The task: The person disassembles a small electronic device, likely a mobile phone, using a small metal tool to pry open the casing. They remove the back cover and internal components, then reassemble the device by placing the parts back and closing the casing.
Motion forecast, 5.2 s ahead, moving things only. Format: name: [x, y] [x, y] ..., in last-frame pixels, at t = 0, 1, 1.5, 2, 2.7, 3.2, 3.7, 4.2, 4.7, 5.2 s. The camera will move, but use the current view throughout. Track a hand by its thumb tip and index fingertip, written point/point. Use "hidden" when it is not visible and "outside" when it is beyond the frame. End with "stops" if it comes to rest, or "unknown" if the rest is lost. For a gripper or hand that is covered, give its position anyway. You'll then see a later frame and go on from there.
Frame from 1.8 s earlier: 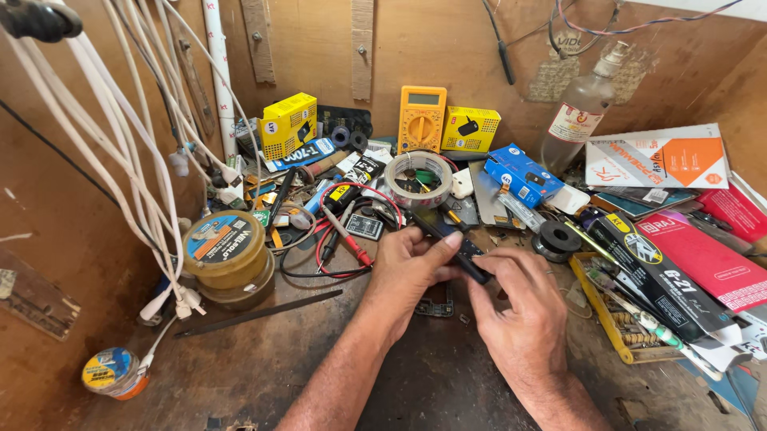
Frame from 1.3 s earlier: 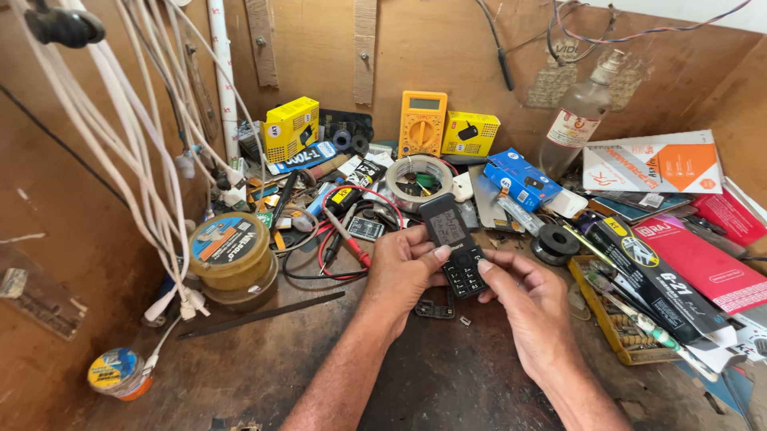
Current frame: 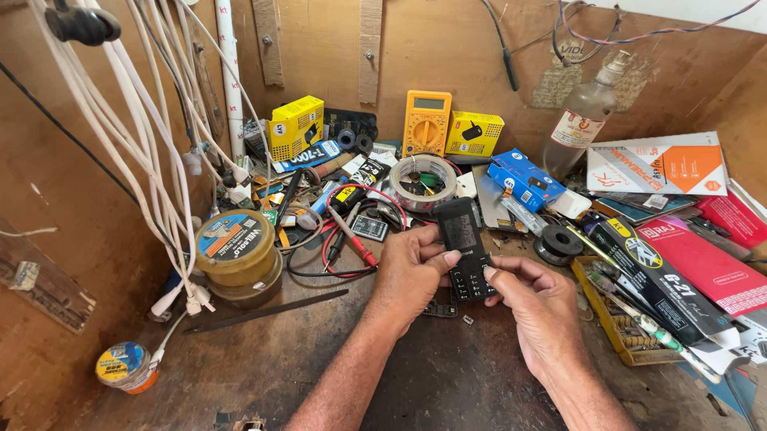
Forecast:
black phone casing with keypad: [465, 250] [468, 249] [462, 238] [444, 242] [433, 233] [439, 233] [444, 230] [448, 234] [449, 238] [457, 237]
phone circuit board with screen: hidden hidden hidden [453, 249] [438, 240] [443, 240] [449, 238] [452, 241] [453, 244] [458, 244]
metal tweezers: hidden hidden hidden hidden [514, 261] [492, 259] [486, 263] [489, 262] [490, 268] [490, 276]
left hand: [458, 254]/[464, 237] [460, 255]/[466, 238] [455, 222]/[466, 226] [434, 225]/[445, 221] [442, 247]/[432, 208] [443, 243]/[440, 209] [447, 242]/[453, 216] [452, 245]/[458, 221] [452, 249]/[458, 223] [457, 249]/[464, 219]
right hand: [491, 274]/[487, 263] [492, 267]/[487, 264] [483, 273]/[490, 252] [480, 273]/[487, 258] [521, 280]/[531, 279] [497, 262]/[494, 256] [511, 269]/[495, 252] [499, 264]/[494, 260] [496, 268]/[487, 270] [509, 280]/[505, 272]

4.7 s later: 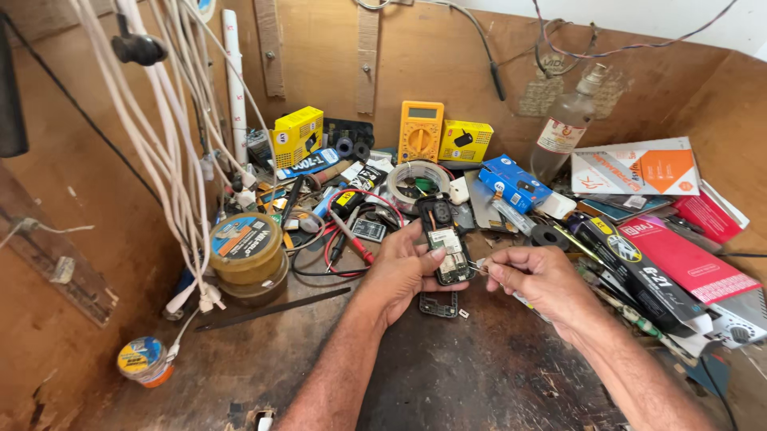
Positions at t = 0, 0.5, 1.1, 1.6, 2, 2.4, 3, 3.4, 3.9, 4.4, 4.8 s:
metal tweezers: [483, 269] [483, 276] [477, 276] [473, 277] [474, 275] [475, 271] [479, 268] [495, 260] [489, 262] [488, 253] [481, 259]
left hand: [446, 251]/[452, 227] [451, 251]/[457, 223] [455, 250]/[458, 219] [454, 250]/[458, 221] [451, 246]/[456, 225] [448, 244]/[449, 234] [447, 240]/[451, 236] [448, 239]/[450, 226] [452, 245]/[455, 223] [438, 231]/[455, 227] [433, 231]/[456, 231]
right hand: [489, 269]/[480, 272] [501, 280]/[497, 272] [492, 277]/[489, 271] [490, 276]/[488, 272] [490, 278]/[490, 273] [495, 279]/[489, 268] [488, 272]/[493, 264] [510, 265]/[512, 260] [502, 266]/[503, 260] [494, 260]/[487, 262] [488, 264]/[483, 269]

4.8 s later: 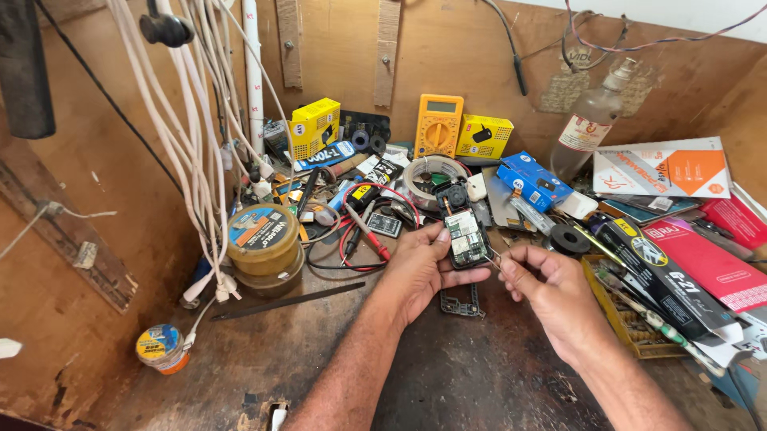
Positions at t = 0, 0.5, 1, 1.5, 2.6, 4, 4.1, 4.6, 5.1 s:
metal tweezers: [495, 257] [509, 246] [496, 239] stops
left hand: [447, 228]/[471, 229] [449, 227]/[470, 224] [456, 231]/[463, 207] [451, 232]/[456, 203] [452, 232]/[462, 207] [479, 266]/[454, 208] [476, 270]/[456, 211] [478, 265]/[471, 209] [479, 258]/[466, 215]
right hand: [502, 264]/[497, 268] [522, 255]/[522, 253] [507, 242]/[511, 241] [502, 244]/[505, 245] [502, 241]/[504, 242] [506, 243]/[508, 241] [506, 244]/[507, 245] [496, 246]/[497, 247] [499, 246]/[496, 244]

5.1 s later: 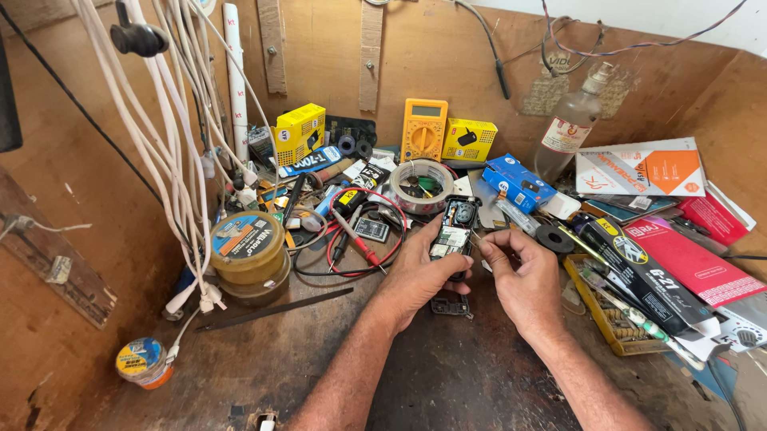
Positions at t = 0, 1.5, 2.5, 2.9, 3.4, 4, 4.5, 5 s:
black phone casing with keypad: [455, 230] [441, 249] [443, 254] [444, 254] [445, 253] [458, 247] stops
phone circuit board with screen: [452, 238] [442, 256] [443, 261] [444, 261] [446, 260] [452, 254] stops
metal tweezers: [479, 241] [468, 233] [466, 233] [468, 232] [468, 233] [496, 217] [485, 233] [490, 225]
left hand: [467, 260]/[454, 218] [427, 232]/[439, 212] [428, 228]/[444, 210] [430, 229]/[447, 212] [432, 228]/[448, 212] [477, 261]/[455, 225] [470, 270]/[453, 233] [477, 269]/[464, 245]
right hand: [486, 247]/[483, 246] [478, 239]/[483, 243] [474, 239]/[474, 242] [477, 237]/[480, 239] [477, 236]/[478, 240] [506, 227]/[505, 218] [489, 240]/[492, 232] [491, 230]/[487, 231]

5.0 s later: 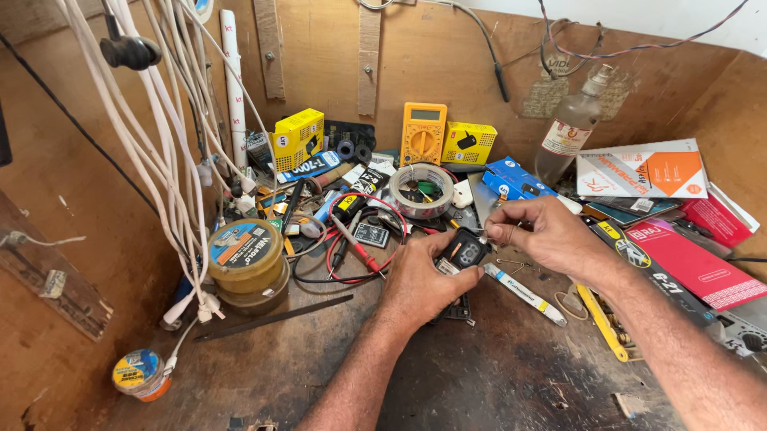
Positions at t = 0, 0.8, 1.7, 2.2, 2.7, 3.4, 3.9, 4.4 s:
black phone casing with keypad: [460, 254] [429, 252] [437, 239] stops
phone circuit board with screen: [453, 261] hidden [444, 245] [444, 251] [443, 255] [445, 255] [442, 252] [445, 247]
metal tweezers: [490, 227] [485, 255] [495, 262] [501, 261] [503, 252] [469, 251] hidden hidden
left hand: [478, 272]/[464, 249] [419, 215]/[438, 224] [431, 217]/[437, 215] [435, 216]/[417, 215] [446, 235]/[419, 213] [410, 222]/[439, 220] [411, 217]/[427, 196] [416, 213]/[432, 189]
right hand: [491, 233]/[487, 234] [450, 262]/[459, 265] [456, 269]/[456, 264] [465, 269]/[462, 268] [481, 250]/[477, 264] [476, 258]/[469, 247] [457, 260]/[459, 257] [450, 256]/[453, 255]

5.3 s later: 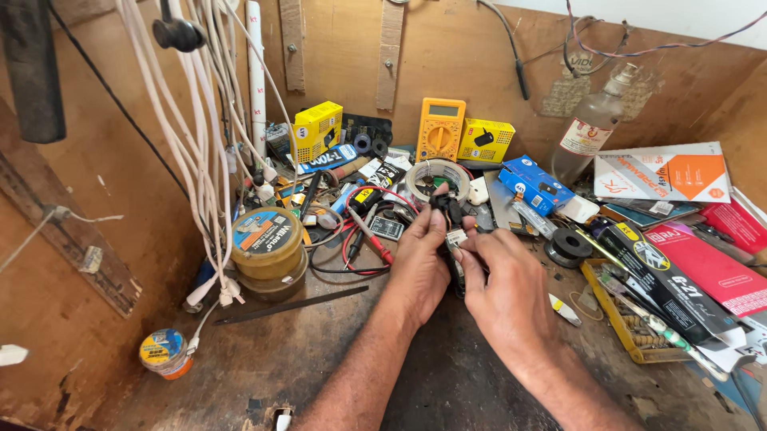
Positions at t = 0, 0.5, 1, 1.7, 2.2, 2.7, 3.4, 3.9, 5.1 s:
black phone casing with keypad: [452, 239] [455, 243] [449, 243] [438, 256] [354, 239] hidden hidden [386, 264] [386, 264]
phone circuit board with screen: [457, 241] [467, 235] [472, 249] [478, 258] [473, 264] [464, 258] [451, 245] [465, 248] [469, 251]
metal tweezers: hidden hidden hidden [516, 285] [510, 290] [501, 284] hidden hidden hidden
left hand: [437, 211]/[445, 186] [450, 212]/[441, 190] [454, 214]/[454, 211] [434, 211]/[453, 234] [402, 201]/[375, 183] [437, 237]/[436, 236] [449, 246]/[454, 230] [462, 254]/[458, 228] [464, 257]/[463, 231]
right hand: [462, 253]/[469, 246] [482, 243]/[491, 241] [487, 242]/[486, 254] [493, 247]/[482, 252] [489, 254]/[485, 255] [480, 247]/[475, 249] [514, 237]/[497, 243] [507, 255]/[511, 248] [489, 267]/[483, 264]

